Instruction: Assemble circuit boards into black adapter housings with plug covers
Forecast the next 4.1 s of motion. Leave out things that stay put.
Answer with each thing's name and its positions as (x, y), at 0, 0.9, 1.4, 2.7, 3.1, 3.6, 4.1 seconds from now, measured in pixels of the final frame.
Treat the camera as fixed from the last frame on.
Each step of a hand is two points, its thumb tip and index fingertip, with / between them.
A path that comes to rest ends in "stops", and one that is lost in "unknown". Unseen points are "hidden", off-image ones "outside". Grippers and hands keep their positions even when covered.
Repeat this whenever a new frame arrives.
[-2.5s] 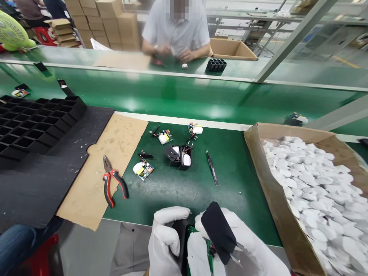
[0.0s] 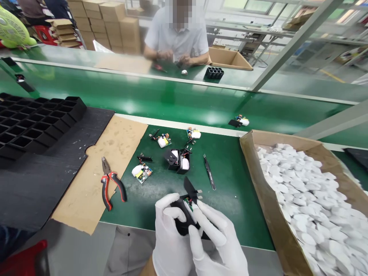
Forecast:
black adapter housing: (184, 218) (205, 206) (207, 206) (208, 211) (208, 213) (206, 214) (206, 211)
circuit board with plug cover: (190, 205) (220, 199) (208, 197) (204, 202) (206, 205) (204, 206) (207, 194)
left hand: (183, 216)/(182, 221) (168, 205)/(164, 204) (169, 205)/(165, 202) (163, 202)/(161, 201) (163, 203)/(161, 202) stops
right hand: (193, 225)/(193, 211) (216, 210)/(218, 199) (214, 217)/(212, 201) (205, 210)/(204, 194) (205, 213)/(209, 202) (204, 212)/(208, 202) (212, 210)/(212, 195)

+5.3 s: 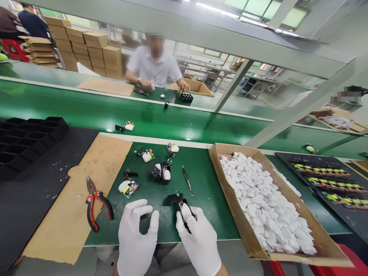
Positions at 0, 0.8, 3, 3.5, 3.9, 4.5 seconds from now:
black adapter housing: (184, 212) (179, 209) hidden (186, 187) (177, 192) (179, 187)
circuit board with plug cover: (181, 204) (176, 199) hidden (189, 179) (177, 187) (177, 182)

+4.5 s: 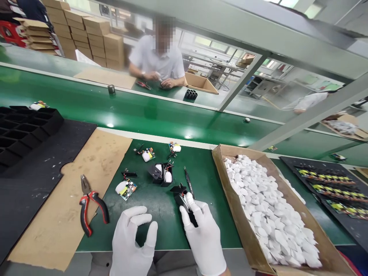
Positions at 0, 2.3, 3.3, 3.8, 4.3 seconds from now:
black adapter housing: (186, 205) (176, 112) (134, 108) stops
circuit board with plug cover: (185, 199) (177, 109) (134, 103) stops
black adapter housing: hidden hidden hidden outside (143, 245)
circuit board with plug cover: (147, 154) (147, 154) (146, 141) (156, 168) (180, 232)
right hand: (185, 206)/(185, 192) (181, 111)/(186, 110) (148, 147)/(149, 143) unknown

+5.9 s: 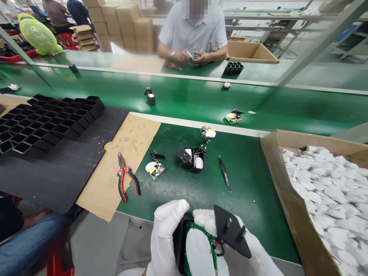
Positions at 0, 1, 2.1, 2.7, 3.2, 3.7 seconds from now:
black adapter housing: (182, 244) (178, 241) (180, 228) (189, 209) (207, 201) (233, 213)
circuit board with plug cover: (202, 249) (194, 246) (185, 228) (197, 206) (219, 187) (215, 184)
left hand: (175, 230)/(173, 207) (187, 223)/(180, 205) (181, 212)/(177, 192) (189, 205)/(181, 185) (203, 211)/(193, 192) (214, 230)/(195, 207)
right hand: (209, 226)/(206, 227) (201, 206)/(197, 216) (177, 243)/(185, 206) (191, 229)/(193, 212) (218, 204)/(217, 197) (234, 201)/(214, 195)

